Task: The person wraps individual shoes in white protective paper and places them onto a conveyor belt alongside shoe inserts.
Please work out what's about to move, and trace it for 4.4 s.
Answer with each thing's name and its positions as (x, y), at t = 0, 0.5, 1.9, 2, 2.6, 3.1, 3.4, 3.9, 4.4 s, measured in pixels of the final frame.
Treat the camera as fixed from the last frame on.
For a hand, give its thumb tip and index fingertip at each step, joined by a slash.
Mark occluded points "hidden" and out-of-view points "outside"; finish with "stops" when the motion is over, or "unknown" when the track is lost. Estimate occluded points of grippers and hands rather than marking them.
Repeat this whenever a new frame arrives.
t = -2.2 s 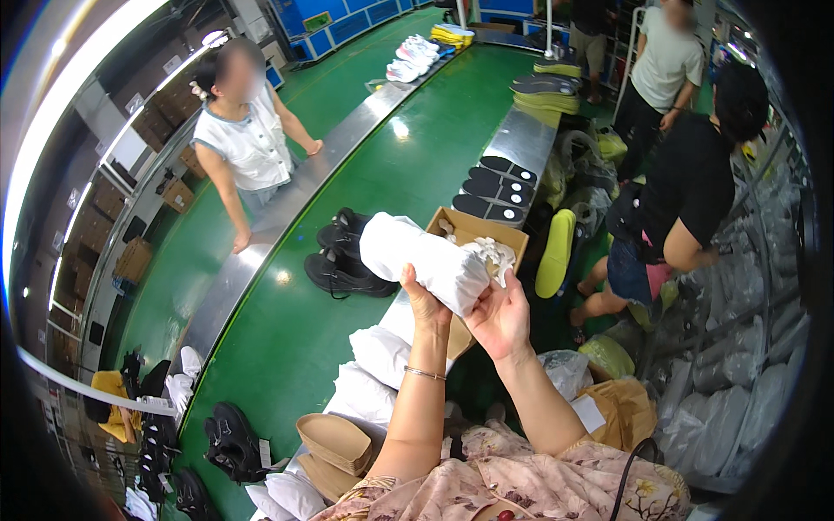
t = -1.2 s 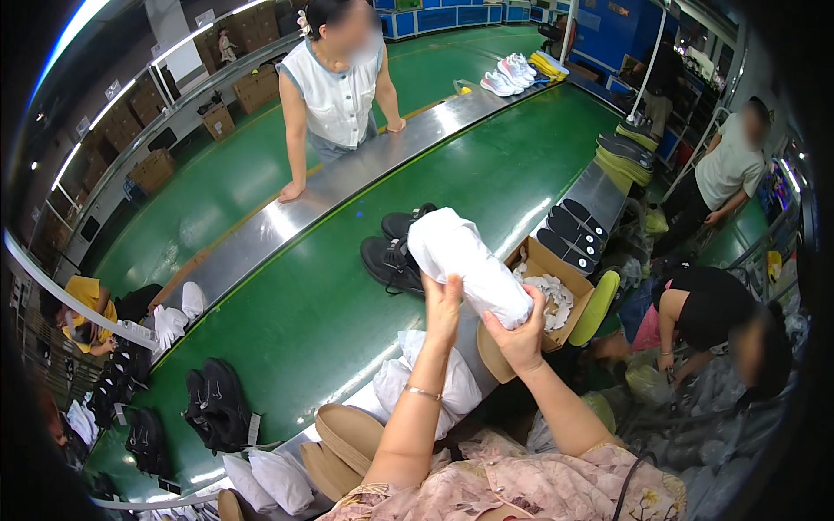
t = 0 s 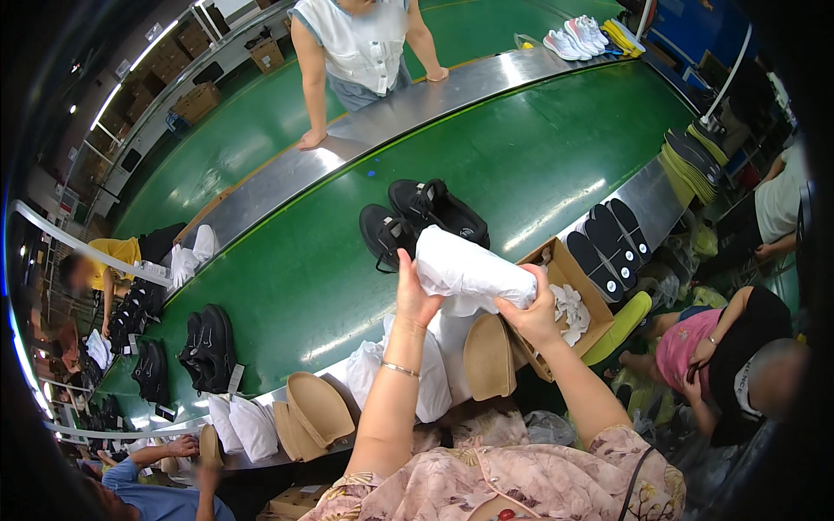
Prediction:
white paper-wrapped shoe insert: (474, 271) (459, 272) (441, 227) (441, 228) (424, 229) (406, 230) stops
white paper-wrapped shoe insert: (367, 374) (367, 374) (367, 374) (367, 374) (367, 374) (367, 374) (372, 390) (387, 387) (389, 387)
black sneaker: (439, 210) (439, 210) (413, 202) (413, 204) (423, 218) (404, 234) stops
left hand: (402, 249)/(441, 240) (400, 265)/(430, 242) (427, 209)/(425, 204) (428, 210)/(425, 205) (425, 210)/(423, 205) (341, 250)/(324, 228) (361, 395)/(343, 383) (380, 395)/(369, 388) (360, 389)/(368, 387)
right hand: (497, 303)/(516, 272) (470, 315)/(501, 291) (445, 242)/(451, 222) (445, 241)/(450, 222) (436, 229)/(437, 216) (479, 335)/(472, 330) (409, 429)/(407, 404) (404, 429)/(419, 397) (404, 425)/(430, 395)

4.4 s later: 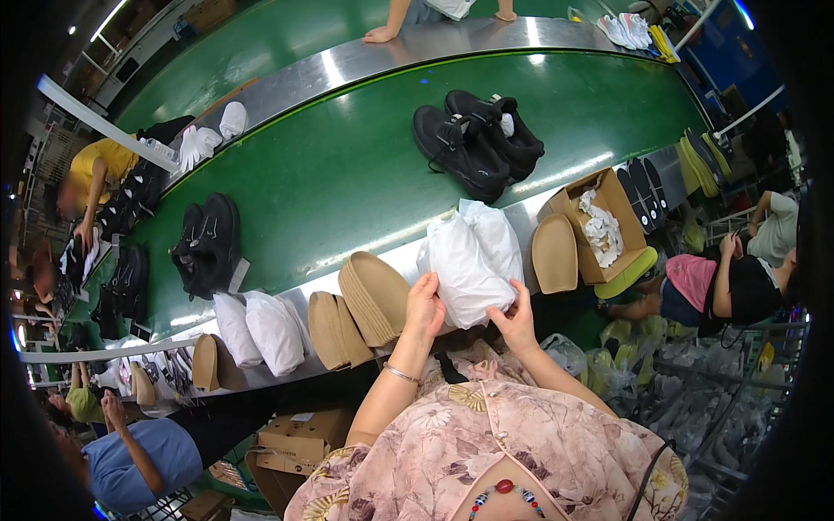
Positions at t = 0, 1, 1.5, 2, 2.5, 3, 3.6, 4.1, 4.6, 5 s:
white paper-wrapped shoe insert: (467, 272) (493, 257) (473, 225) (486, 195) (465, 156) (450, 161) (439, 142) (429, 127) stops
black sneaker: (459, 152) (459, 152) (459, 152) (459, 152) (433, 156) (429, 153) (432, 155) (437, 140) (428, 140) (418, 142)
left hand: (433, 273)/(442, 271) (440, 276)/(411, 270) (451, 190)/(465, 187) (462, 170)/(468, 177) (447, 141)/(436, 138) (442, 145)/(437, 142) (436, 142)/(434, 139) (428, 110)/(417, 102) (437, 157)/(438, 156) (428, 153)/(424, 155)
right hand: (487, 310)/(506, 283) (504, 304)/(528, 280) (484, 266)/(496, 242) (498, 219)/(520, 199) (475, 176)/(478, 151) (452, 183)/(460, 159) (442, 165)/(442, 154) (550, 160)/(551, 149) (591, 303)/(589, 299) (575, 345)/(572, 343)

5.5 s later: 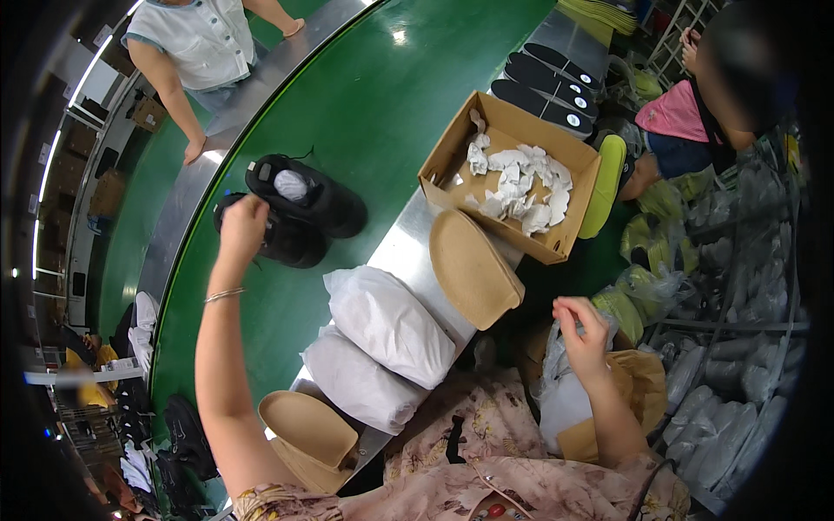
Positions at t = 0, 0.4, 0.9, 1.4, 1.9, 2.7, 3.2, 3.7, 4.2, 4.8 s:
brown cardboard shoe insert: (474, 268) (474, 268) (461, 264) (473, 250) (436, 315) (536, 445) (495, 438) (504, 425) (509, 428) (544, 442)
white tissue paper sheet: hidden hidden hidden hidden hidden (580, 395) (580, 395) (578, 397) (582, 412) (596, 459)
left hand: (265, 207)/(262, 206) (492, 206)/(481, 213) (466, 236)/(470, 236) (466, 240)/(474, 242) (460, 296)/(458, 284) (507, 427)/(515, 425) (473, 428)/(478, 430) (482, 414)/(486, 418) (488, 412)/(492, 413) (537, 431)/(546, 423)
right hand: (563, 312)/(563, 301) (499, 269)/(500, 246) (479, 269)/(480, 243) (480, 274)/(489, 237) (474, 249)/(486, 216) (520, 464)/(552, 421) (546, 380)/(549, 377) (544, 394)/(543, 390) (583, 397)/(586, 388) (594, 432)/(597, 430)

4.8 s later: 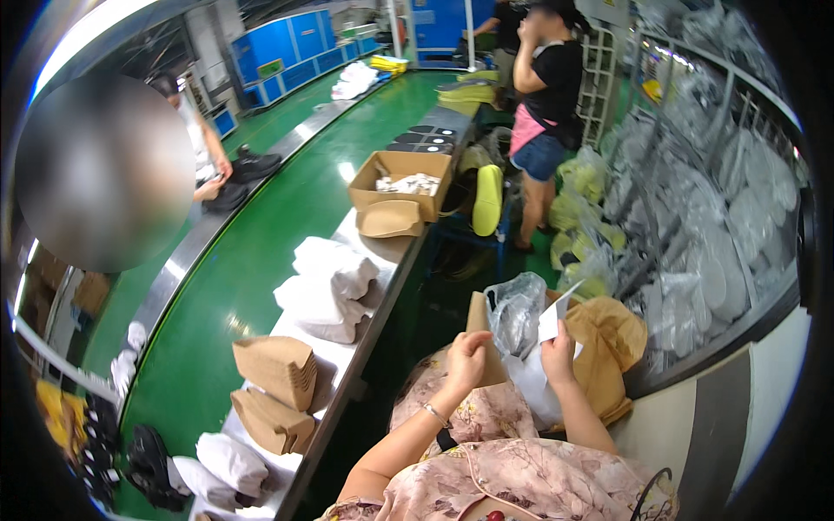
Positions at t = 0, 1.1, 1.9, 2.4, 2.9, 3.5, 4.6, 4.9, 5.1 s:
brown cardboard shoe insert: (483, 332) (485, 308) (490, 329) (418, 330) (435, 318) (437, 328) (446, 360) (425, 357) (423, 344)
white tissue paper sheet: (553, 332) (515, 306) (512, 325) (466, 290) (471, 283) (468, 308) (491, 339) (477, 345) (468, 347)
white tissue paper sheet: hidden (545, 325) (546, 350) (547, 358) (556, 358) (542, 307) stops
left hand: (483, 344)/(487, 333) (495, 323)/(490, 330) (495, 320)/(489, 330) (417, 322)/(415, 332) (432, 321)/(432, 322) (427, 322)/(426, 332) (438, 357)/(445, 369) (428, 364)/(411, 348) (435, 366)/(419, 348)
right hand: (546, 332)/(548, 328) (496, 336)/(498, 336) (536, 327)/(534, 322) (573, 372)/(576, 372) (542, 379)/(542, 376) (490, 365)/(486, 349) (463, 363)/(461, 366) (473, 358)/(473, 359) (451, 376)/(452, 375)

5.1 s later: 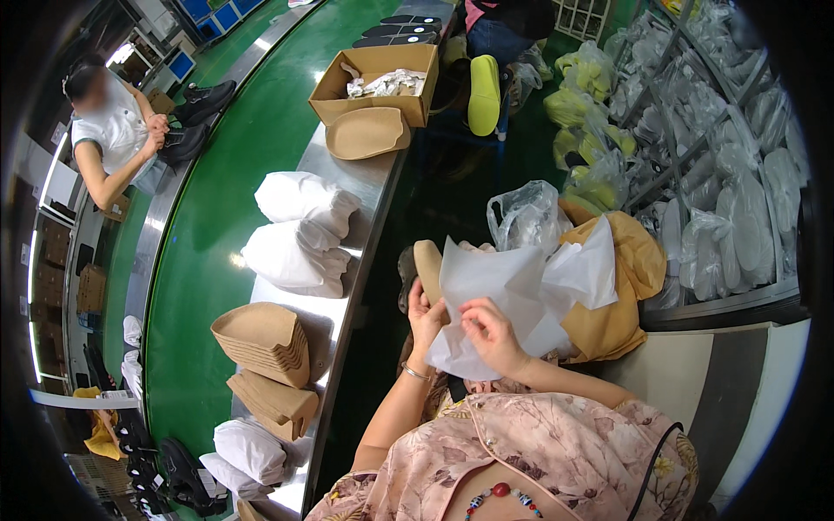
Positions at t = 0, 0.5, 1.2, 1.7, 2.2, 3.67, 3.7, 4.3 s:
brown cardboard shoe insert: (429, 274) (440, 251) hidden hidden hidden (430, 189) (431, 188) (449, 226)
white tissue paper sheet: (493, 307) (478, 326) (489, 307) (480, 300) (496, 300) (455, 194) (452, 192) (454, 234)
left hand: (444, 300)/(424, 277) (459, 294)/(461, 271) (463, 290)/(472, 272) (464, 286)/(472, 266) (471, 282)/(480, 263) (419, 205)/(421, 184) (415, 206)/(417, 183) (412, 284)/(453, 217)
right hand: (467, 324)/(468, 323) (480, 272)/(484, 253) (480, 213)/(483, 213) (484, 284)/(494, 244) (489, 312)/(480, 238) (477, 212)/(484, 162) (486, 201)/(493, 157) (499, 197)/(477, 207)

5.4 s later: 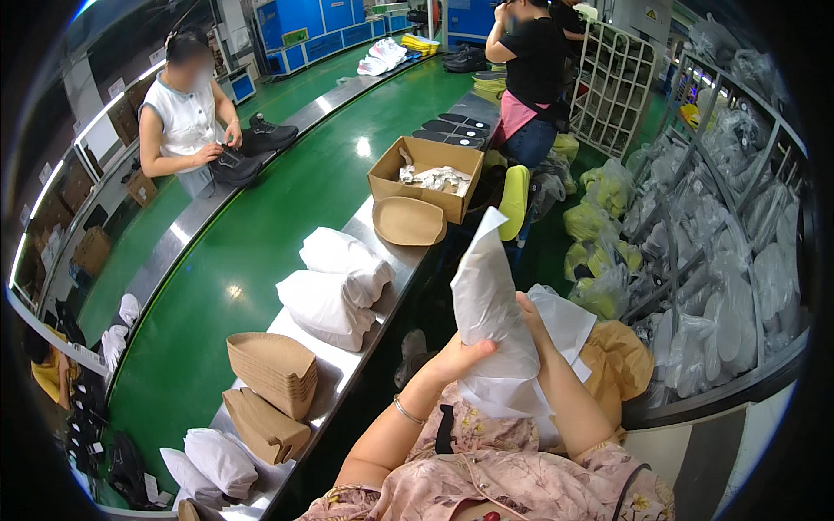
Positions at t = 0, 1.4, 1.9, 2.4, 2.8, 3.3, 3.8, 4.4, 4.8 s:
brown cardboard shoe insert: (493, 313) (439, 274) (465, 273) (449, 257) (456, 246) (448, 261) (441, 254) (443, 253) (452, 261)
white tissue paper sheet: (495, 319) (449, 284) (482, 288) (475, 276) (456, 246) (448, 261) (441, 254) (443, 253) (452, 261)
left hand: (490, 346)/(504, 319) (424, 268)/(460, 268) (442, 253)/(477, 257) (433, 246)/(461, 240) (441, 252)/(466, 240) (424, 266)/(456, 248) (420, 270)/(462, 247) (434, 273)/(464, 253) (439, 278)/(472, 255)
right hand: (501, 301)/(496, 304) (528, 389)/(545, 312) (570, 346)/(560, 344) (589, 359)/(598, 315) (491, 309)/(528, 240) (502, 305)/(505, 291) (495, 293)/(504, 276) (497, 290)/(502, 278) (523, 282)/(506, 265)

